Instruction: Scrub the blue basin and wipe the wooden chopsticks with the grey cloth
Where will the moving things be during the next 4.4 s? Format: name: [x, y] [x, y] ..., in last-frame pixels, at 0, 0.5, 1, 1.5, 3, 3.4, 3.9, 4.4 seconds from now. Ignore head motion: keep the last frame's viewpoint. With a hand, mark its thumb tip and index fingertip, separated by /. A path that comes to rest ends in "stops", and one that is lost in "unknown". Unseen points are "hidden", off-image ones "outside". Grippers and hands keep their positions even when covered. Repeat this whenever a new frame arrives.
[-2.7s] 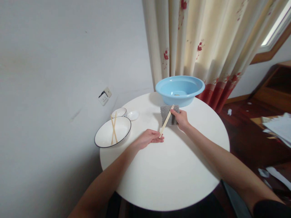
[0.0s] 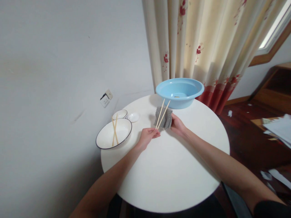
grey cloth: [164, 118] [163, 121] [163, 121] [163, 122] [164, 122] [172, 115] [168, 119] [162, 126]
right hand: [168, 112]/[163, 112] [164, 115]/[162, 116] [165, 114]/[164, 115] [164, 116]/[163, 119] [164, 115]/[164, 118] [173, 107]/[173, 110] [168, 112]/[167, 115] [160, 120]/[160, 123]

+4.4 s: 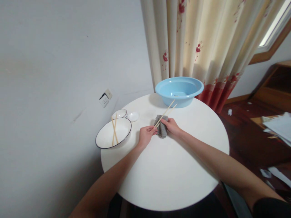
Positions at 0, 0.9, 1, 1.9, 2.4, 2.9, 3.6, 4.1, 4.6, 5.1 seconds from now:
grey cloth: [161, 126] [170, 116] [170, 116] [163, 125] [162, 127] [168, 119] [173, 113] [167, 119] [163, 124] [168, 118]
right hand: [159, 119]/[159, 123] [171, 107]/[171, 111] [172, 107]/[172, 110] [162, 117]/[161, 121] [159, 120]/[159, 124] [168, 111]/[167, 114] [176, 104]/[175, 107] [168, 111]/[167, 114] [162, 117]/[161, 120] [169, 110]/[168, 113]

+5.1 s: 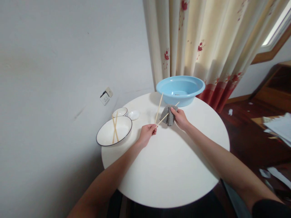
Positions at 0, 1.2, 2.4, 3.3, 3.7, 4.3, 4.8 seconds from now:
grey cloth: [169, 116] [163, 123] [174, 112] [163, 125] [165, 122] [168, 117] [162, 123]
right hand: [171, 108]/[169, 111] [162, 116]/[162, 121] [176, 103]/[175, 107] [160, 119]/[161, 123] [164, 114]/[164, 119] [169, 109]/[168, 114] [161, 117]/[161, 122]

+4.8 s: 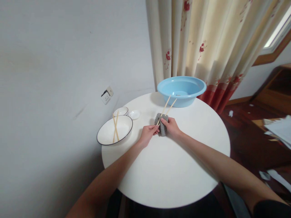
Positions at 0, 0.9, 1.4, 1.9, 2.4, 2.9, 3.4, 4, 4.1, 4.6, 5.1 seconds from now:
pair of wooden chopsticks: [165, 113] [168, 114] [167, 113] [168, 114] [169, 118] [168, 116] [166, 113] stops
grey cloth: [162, 124] [166, 121] [164, 123] [167, 120] [174, 112] [167, 119] [162, 126] [165, 121] [167, 120] [162, 127] [162, 126]
left hand: [160, 126]/[160, 130] [162, 127]/[161, 132] [161, 127]/[161, 131] [162, 128]/[161, 132] [163, 131]/[162, 133] [162, 129]/[161, 133] [161, 127]/[160, 132] stops
right hand: [160, 118]/[161, 123] [165, 113]/[166, 117] [163, 116]/[163, 120] [167, 112]/[167, 115] [177, 104]/[177, 106] [168, 111]/[167, 115] [159, 120]/[161, 125] [164, 114]/[165, 119] [166, 113]/[166, 117] [160, 121]/[160, 126] [160, 120]/[160, 124]

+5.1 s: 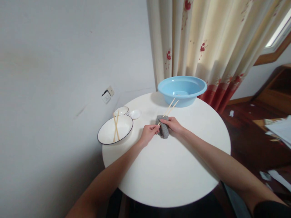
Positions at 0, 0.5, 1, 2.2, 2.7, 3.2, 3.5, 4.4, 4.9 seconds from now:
grey cloth: [163, 126] [170, 116] [173, 113] [163, 124] [161, 125] [173, 113] [175, 111] [164, 122] [164, 122]
left hand: [162, 125]/[161, 130] [161, 127]/[161, 130] [158, 124]/[158, 130] [156, 122]/[156, 129] [157, 124]/[157, 130] [157, 126]/[157, 132] [157, 126]/[157, 132] [157, 124]/[158, 127] [158, 124]/[160, 126]
right hand: [160, 120]/[161, 124] [172, 108]/[171, 110] [175, 105]/[174, 108] [161, 117]/[161, 121] [160, 118]/[160, 122] [175, 104]/[175, 107] [178, 102]/[178, 105] [163, 116]/[163, 120] [164, 114]/[164, 119]

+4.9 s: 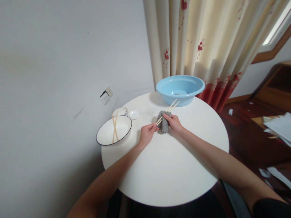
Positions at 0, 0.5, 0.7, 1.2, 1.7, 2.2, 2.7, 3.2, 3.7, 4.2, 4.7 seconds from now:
grey cloth: [164, 122] [164, 122] [163, 122] [171, 114] [163, 124] [164, 122] [173, 112] [173, 111] [172, 111] [165, 119] [167, 119]
right hand: [163, 114]/[163, 119] [163, 115]/[162, 119] [162, 115]/[162, 120] [172, 106]/[172, 109] [161, 117]/[161, 121] [162, 115]/[163, 119] [175, 104]/[176, 106] [177, 102]/[176, 105] [176, 103]/[175, 105] [166, 112]/[165, 116] [168, 110]/[168, 115]

